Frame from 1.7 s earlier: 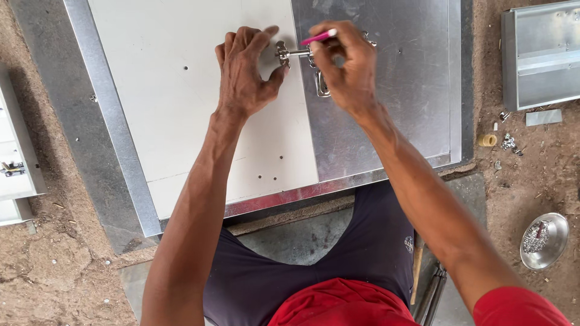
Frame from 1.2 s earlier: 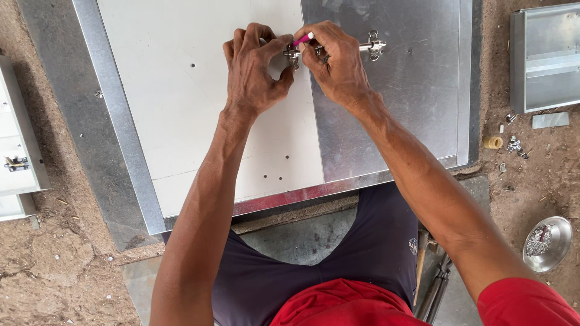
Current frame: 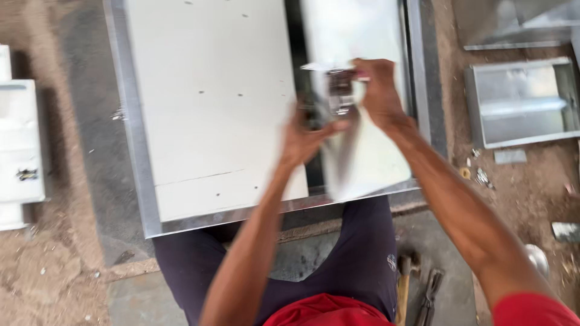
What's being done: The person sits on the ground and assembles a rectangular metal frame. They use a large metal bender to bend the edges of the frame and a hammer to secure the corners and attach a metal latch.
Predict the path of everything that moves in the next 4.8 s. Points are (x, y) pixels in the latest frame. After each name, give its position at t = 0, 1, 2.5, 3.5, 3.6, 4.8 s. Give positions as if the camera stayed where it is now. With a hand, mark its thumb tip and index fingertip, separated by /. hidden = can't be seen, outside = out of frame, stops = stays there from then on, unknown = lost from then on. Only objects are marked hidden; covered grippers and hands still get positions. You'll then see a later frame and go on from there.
pink marker pen: (361, 78) hidden (426, 237) hidden hidden hidden
metal door panel with latch: (357, 100) (255, 109) hidden hidden hidden hidden
white door panel: (216, 104) (149, 68) hidden hidden hidden hidden
long-handled metal bender tongs: (429, 297) (429, 297) (429, 297) outside outside (334, 117)
left hand: (340, 129)/(311, 99) (207, 134)/(199, 132) (327, 202)/(316, 182) (325, 222)/(316, 196) (409, 295)/(385, 267) (318, 108)/(309, 126)
right hand: (360, 85)/(352, 61) (308, 118)/(325, 121) (436, 224)/(431, 221) outside outside (331, 104)/(339, 122)

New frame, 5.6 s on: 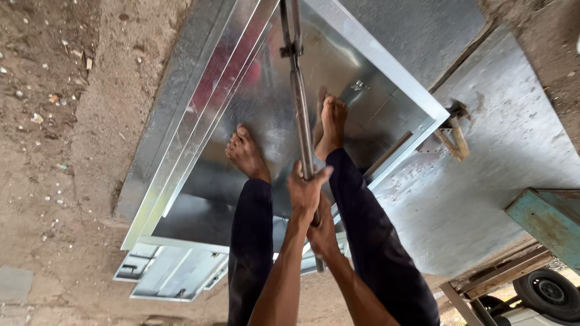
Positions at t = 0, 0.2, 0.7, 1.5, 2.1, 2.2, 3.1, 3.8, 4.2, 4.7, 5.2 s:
long-handled metal bender tongs: (302, 122) (298, 118) (295, 115) (239, 204) (228, 167) (227, 163) (228, 183) (296, 236) (281, 221) (284, 203) (277, 218)
left hand: (323, 173)/(311, 162) (309, 174)/(302, 167) (310, 162)/(302, 150) (260, 207)/(265, 186) (259, 175)/(265, 135) (260, 153)/(259, 142) (260, 161)/(265, 140) (290, 189)/(278, 168) (256, 192)/(260, 173) (282, 177)/(283, 165) (278, 182)/(250, 160)
right hand: (306, 215)/(319, 192) (291, 211)/(296, 195) (291, 197)/(301, 195) (314, 236)/(327, 233) (314, 168)/(303, 153) (318, 159)/(291, 141) (325, 204)/(338, 202) (319, 219)/(316, 216) (282, 168)/(265, 183) (303, 138)/(291, 124) (274, 180)/(266, 174)

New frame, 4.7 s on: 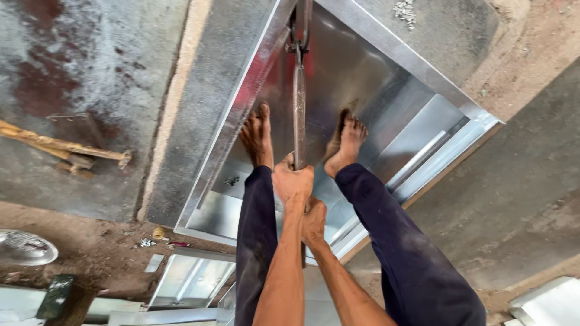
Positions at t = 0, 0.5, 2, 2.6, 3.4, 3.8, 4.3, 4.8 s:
long-handled metal bender tongs: (299, 113) (318, 121) (298, 113) (315, 196) (254, 183) (260, 158) (259, 162) (254, 162)
left hand: (308, 168)/(298, 153) (309, 151)/(327, 145) (306, 167)/(296, 152) (357, 197)/(364, 190) (283, 201)/(297, 165) (295, 162)/(291, 156) (289, 170)/(296, 125) (275, 185)/(279, 141)
right hand: (289, 197)/(300, 205) (330, 213)/(337, 218) (288, 199)/(299, 198) (405, 262)/(395, 252) (341, 190)/(345, 179) (347, 160)/(351, 134) (340, 176)/(353, 169) (341, 157)/(343, 148)

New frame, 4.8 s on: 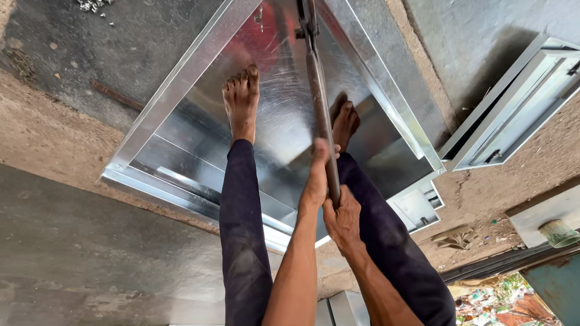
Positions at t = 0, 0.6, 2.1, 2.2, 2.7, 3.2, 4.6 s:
long-handled metal bender tongs: (320, 104) (293, 93) outside stops
few small silver rivets: hidden hidden (117, 6) outside outside (280, 1) hidden
left hand: (321, 145)/(330, 132) (301, 156)/(294, 146) outside outside outside outside outside
right hand: (327, 197)/(333, 197) (283, 191)/(290, 193) (312, 85)/(320, 72) (300, 65)/(308, 51) outside outside outside

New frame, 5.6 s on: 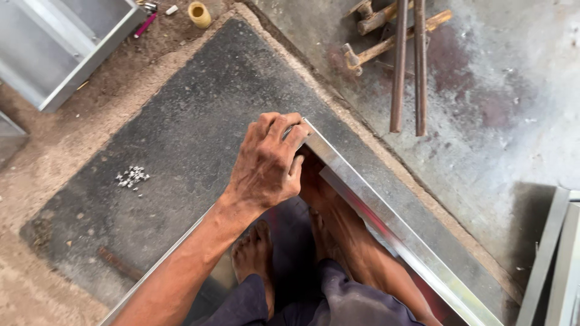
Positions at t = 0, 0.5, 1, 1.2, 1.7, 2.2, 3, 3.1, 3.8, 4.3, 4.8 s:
long-handled metal bender tongs: (410, 63) (416, 47) (369, 18) stops
small wooden-handled hammer: (390, 43) (390, 43) (390, 43) (390, 43) (390, 43) (390, 43) (390, 43) (388, 54) (475, 137) (378, 124) (386, 136)
dark iron block with holes: hidden hidden (397, 43) (413, 87) (326, 226) (307, 171) (304, 171) (307, 171) (306, 158) stops
left hand: (297, 156)/(307, 131) (301, 156)/(307, 131) (298, 156)/(305, 129) (293, 151)/(305, 129) (279, 140)/(301, 126) (294, 155)/(310, 139) (295, 177)/(297, 157) (293, 186)/(305, 160) (287, 148)/(287, 132) (287, 151)/(286, 133) (291, 149)/(293, 133)
right hand: (311, 147)/(301, 145) (408, 112)/(419, 104) (373, 60)/(419, 36) (390, 72)/(403, 69) (325, 202)/(317, 214) (326, 161)/(322, 159) (392, 37)/outside (388, 57)/(395, 39) (478, 178)/(447, 189) (426, 163)/(435, 181) (414, 173)/(419, 187)

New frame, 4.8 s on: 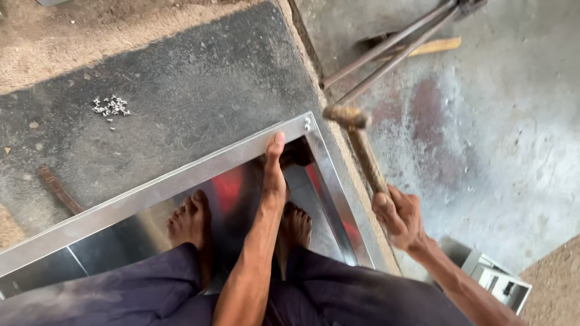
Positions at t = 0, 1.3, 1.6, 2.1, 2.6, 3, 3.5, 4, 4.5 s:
small wooden-handled hammer: (365, 158) (345, 152) (349, 156) (549, 253) (389, 131) (223, 105) (172, 149) stops
dark iron block with holes: (294, 154) (292, 151) (295, 148) (294, 152) (286, 155) (227, 184) (163, 229) stops
small silver rivet: hidden hidden hidden hidden hidden hidden (55, 112) (31, 235) hidden
left hand: (281, 140)/(285, 128) (279, 137)/(283, 125) (280, 139)/(285, 128) (277, 141)/(280, 128) (305, 156)/(285, 124) (250, 199)/(209, 179) outside (29, 296)/outside (42, 287)/outside
right hand: (377, 197)/(376, 211) (382, 190)/(393, 210) (388, 195)/(396, 221) (409, 213)/(407, 217) (437, 162)/(414, 139) (252, 98)/(246, 91) (70, 119)/(56, 131) (41, 246)/(33, 249) (97, 262)/(76, 256)

